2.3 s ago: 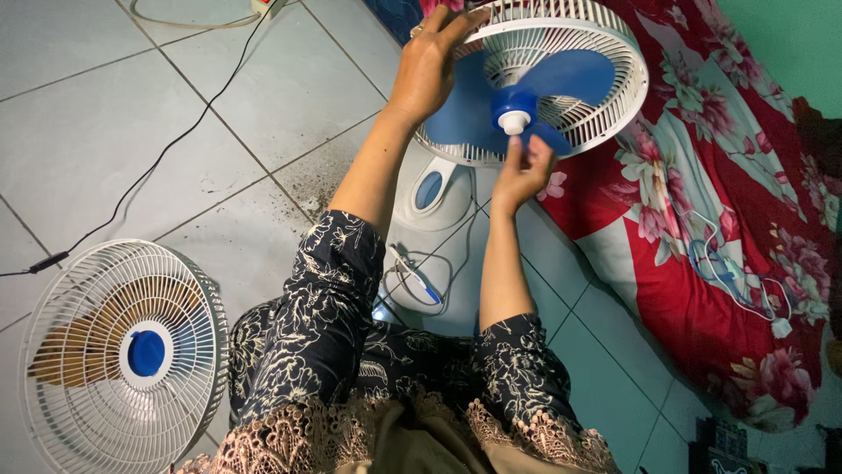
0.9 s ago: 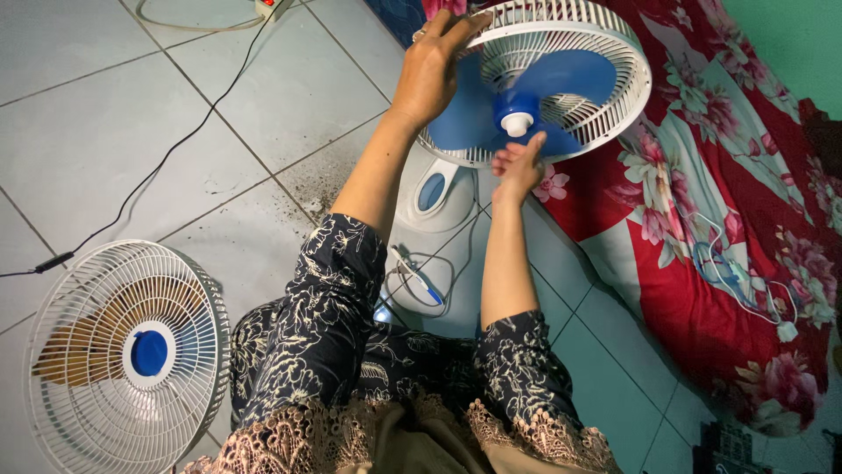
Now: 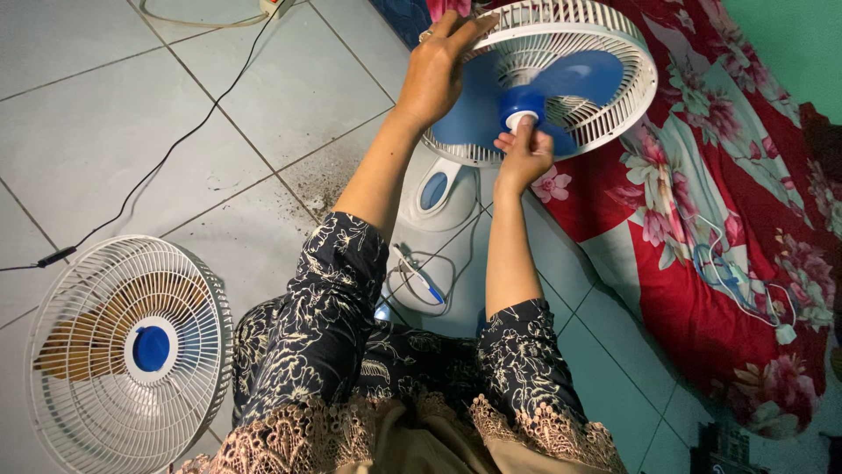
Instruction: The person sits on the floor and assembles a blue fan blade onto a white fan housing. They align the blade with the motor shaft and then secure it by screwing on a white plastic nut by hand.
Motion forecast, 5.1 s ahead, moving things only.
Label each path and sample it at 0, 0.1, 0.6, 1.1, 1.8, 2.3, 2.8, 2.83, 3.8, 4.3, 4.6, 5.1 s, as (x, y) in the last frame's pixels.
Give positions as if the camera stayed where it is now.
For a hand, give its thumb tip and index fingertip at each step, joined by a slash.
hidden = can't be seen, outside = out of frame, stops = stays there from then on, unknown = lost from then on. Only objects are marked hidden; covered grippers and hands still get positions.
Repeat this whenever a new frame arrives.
left hand: (453, 59)/(493, 15) (455, 60)/(493, 16) (455, 56)/(492, 14) (464, 84)/(467, 50) (469, 77)/(463, 65) (470, 82)/(466, 67) (477, 90)/(473, 63) (478, 90)/(474, 64) (474, 83)/(472, 61) (479, 84)/(464, 72) (473, 82)/(459, 77) (477, 88)/(466, 79)
right hand: (529, 114)/(526, 122) (534, 112)/(523, 122) (547, 116)/(512, 125) (508, 131)/(525, 118) (532, 118)/(512, 123) (510, 132)/(534, 128) (509, 139)/(535, 133) (510, 141)/(536, 134) (519, 122)/(533, 121) (513, 124)/(532, 119) (520, 116)/(523, 126) (552, 114)/(526, 127)

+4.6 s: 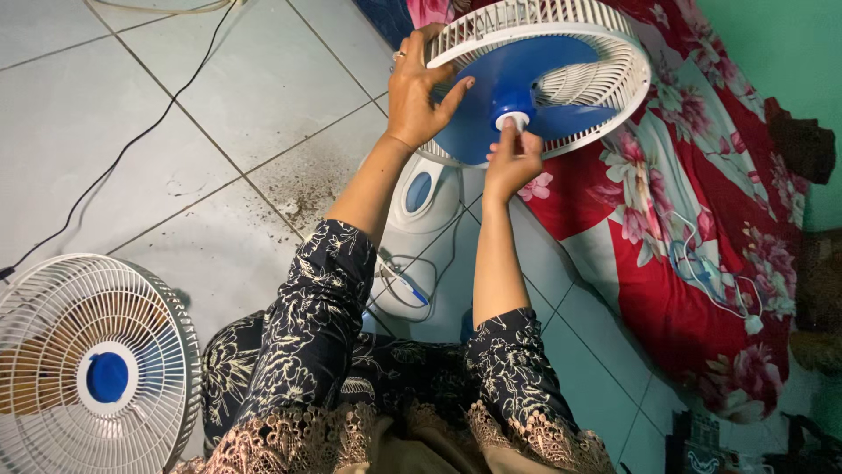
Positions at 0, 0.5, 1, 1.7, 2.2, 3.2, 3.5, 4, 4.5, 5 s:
white plastic nut: (512, 121) (516, 126) (517, 126) (517, 122) (521, 152) (524, 138) (518, 128) (518, 124) stops
right hand: (509, 120)/(510, 130) (539, 118)/(511, 130) (509, 129)/(527, 121) (516, 120)/(526, 122) (521, 169)/(531, 154) (516, 144)/(537, 133) (509, 132)/(529, 123) (517, 121)/(526, 120) (508, 133)/(528, 118) (520, 123)/(520, 129)

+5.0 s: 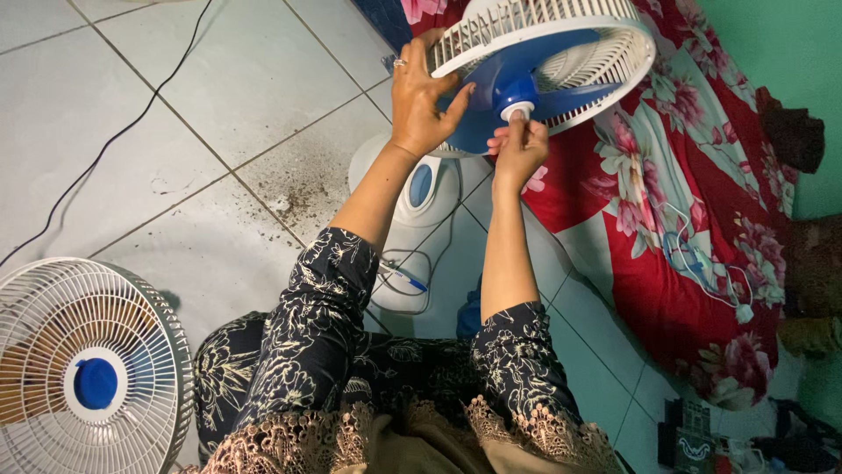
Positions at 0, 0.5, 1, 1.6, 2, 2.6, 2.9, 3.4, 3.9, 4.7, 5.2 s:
right hand: (517, 115)/(516, 121) (512, 116)/(530, 110) (522, 113)/(520, 121) (518, 114)/(532, 111) (512, 118)/(522, 113) (536, 109)/(509, 125) (518, 123)/(528, 120) (505, 125)/(531, 113) (514, 120)/(532, 113) (508, 122)/(532, 110) (522, 112)/(523, 118)

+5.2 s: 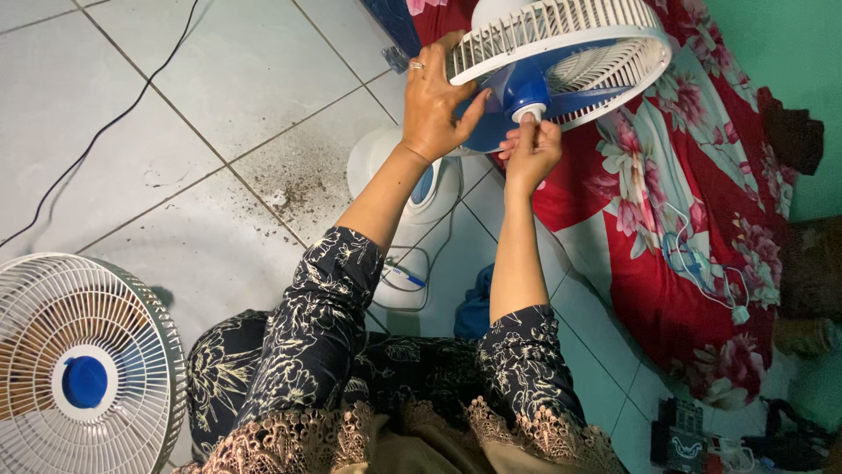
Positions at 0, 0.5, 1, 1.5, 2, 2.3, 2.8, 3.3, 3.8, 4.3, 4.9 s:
white plastic nut: (529, 115) (526, 114) (529, 116) (527, 116) (527, 115) (528, 112) (529, 114) (529, 115) (524, 123) (522, 134) (527, 121)
blue fan blade: (526, 95) (525, 94) (527, 95) (525, 96) (525, 93) (526, 93) (527, 93) (527, 94) (523, 104) (520, 114) (526, 103)
white fan housing with stand: (549, 70) (547, 69) (549, 70) (547, 71) (548, 68) (548, 68) (549, 67) (556, 76) (551, 85) (551, 93) (542, 92)
left hand: (485, 94)/(476, 84) (483, 91)/(473, 82) (484, 95)/(475, 83) (483, 93)/(475, 83) (483, 93)/(476, 80) (485, 94)/(476, 83) (488, 96)/(479, 85) (442, 107)/(458, 50) (429, 109)/(450, 44) (424, 119)/(450, 57) (408, 111)/(434, 53)
right hand: (529, 111)/(529, 117) (531, 113)/(541, 112) (523, 115)/(533, 117) (542, 108)/(533, 117) (519, 117)/(539, 107) (527, 111)/(529, 115) (546, 106)/(533, 114) (540, 109)/(541, 112) (530, 123)/(537, 120) (522, 134)/(535, 129) (532, 110)/(544, 106)

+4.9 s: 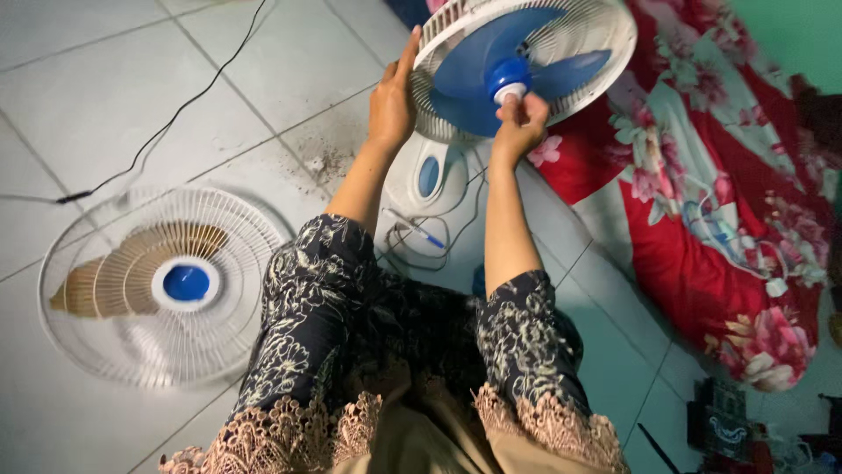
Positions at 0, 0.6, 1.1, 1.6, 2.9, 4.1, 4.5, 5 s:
blue fan blade: (508, 76) (503, 79) (495, 71) stops
white fan housing with stand: (520, 63) (520, 62) (510, 49) (504, 54) stops
left hand: (399, 91)/(413, 34) (405, 80)/(404, 17) (411, 73)/(414, 47) (397, 93)/(427, 64) (427, 88)/(421, 72) (429, 90)/(424, 72) (429, 91)/(422, 73) (431, 91)/(425, 80)
right hand: (513, 82)/(526, 79) (503, 98)/(516, 93) (498, 99)/(505, 97) (496, 107)/(506, 104) (514, 112)/(526, 108) (496, 113)/(519, 98) (515, 104)/(515, 110) (493, 105)/(505, 93)

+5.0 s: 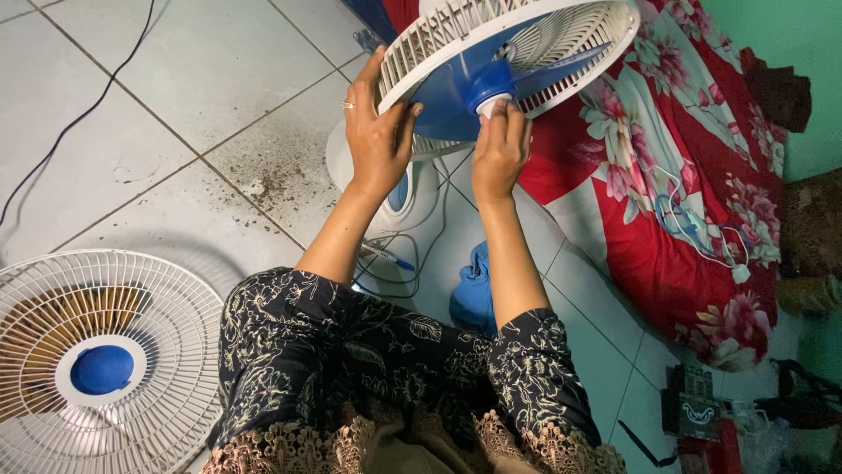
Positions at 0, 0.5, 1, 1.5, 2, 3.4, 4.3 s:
left hand: (418, 106)/(410, 94) (415, 103)/(407, 87) (414, 101)/(407, 86) (414, 99)/(404, 89) (404, 86)/(395, 79) stops
right hand: (483, 115)/(497, 101) (499, 123)/(510, 111) (498, 111)/(503, 114) (483, 119)/(497, 105) (496, 114)/(501, 117) (510, 114)/(492, 119) (477, 119)/(488, 107)

